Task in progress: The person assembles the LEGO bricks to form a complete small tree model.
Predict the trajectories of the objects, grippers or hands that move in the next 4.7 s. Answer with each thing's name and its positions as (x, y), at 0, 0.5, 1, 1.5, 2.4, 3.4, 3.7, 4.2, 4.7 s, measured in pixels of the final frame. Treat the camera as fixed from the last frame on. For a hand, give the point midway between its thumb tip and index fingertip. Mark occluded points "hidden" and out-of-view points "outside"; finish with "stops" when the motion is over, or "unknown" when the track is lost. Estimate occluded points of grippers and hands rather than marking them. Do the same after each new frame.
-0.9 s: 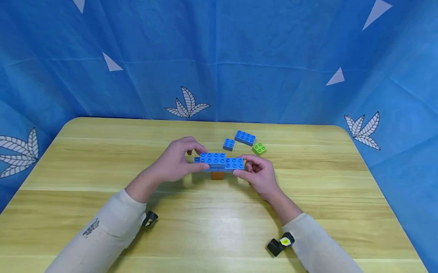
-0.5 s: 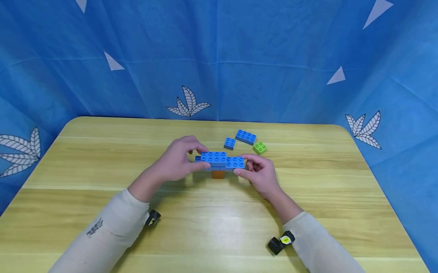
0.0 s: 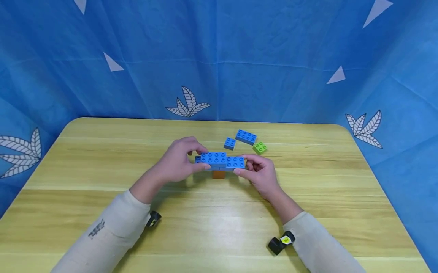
small square blue LEGO brick: (230, 143) (230, 143) (230, 143) (230, 143) (230, 143) (229, 144) (231, 144) (234, 150) (232, 158)
left hand: (211, 160) (221, 160) (221, 159) (218, 160) stops
right hand: (239, 164) (237, 166) (237, 165) (237, 164) (233, 148) (232, 145) (234, 145) (239, 152) (235, 160)

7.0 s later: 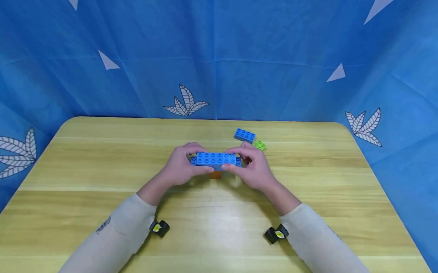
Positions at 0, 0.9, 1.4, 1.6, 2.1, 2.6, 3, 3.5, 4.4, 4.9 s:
long blue LEGO brick: (244, 135) (244, 135) (244, 135) (244, 136) (243, 136) (235, 136) (227, 142) (218, 152) stops
left hand: (215, 161) (211, 159) (211, 159) (211, 159) (210, 159) (210, 159) (211, 159) (212, 158) (212, 151) (212, 152)
right hand: (226, 159) (231, 150) (250, 134) (251, 135) (249, 138) (243, 138) (236, 145) (227, 152) (225, 155) (224, 155)

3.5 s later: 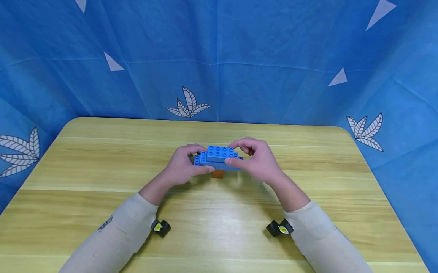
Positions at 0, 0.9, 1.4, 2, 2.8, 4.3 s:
small green LEGO brick: hidden hidden hidden hidden (261, 149) (222, 150)
right hand: (229, 154) (227, 156) (226, 157) (231, 156) (263, 151) (224, 151)

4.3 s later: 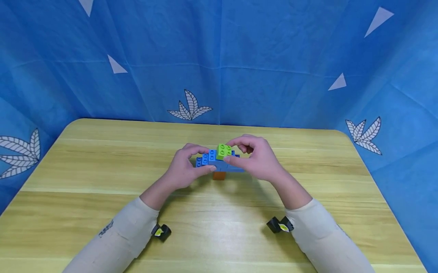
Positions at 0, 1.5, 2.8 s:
LEGO tree with orange trunk and blue canopy: (219, 168) (220, 167) (221, 152)
long blue LEGO brick: (216, 157) (216, 157) (221, 138)
small green LEGO brick: (224, 152) (222, 153) (222, 130)
left hand: (215, 159) (202, 162) (202, 150)
right hand: (227, 153) (243, 163) (242, 151)

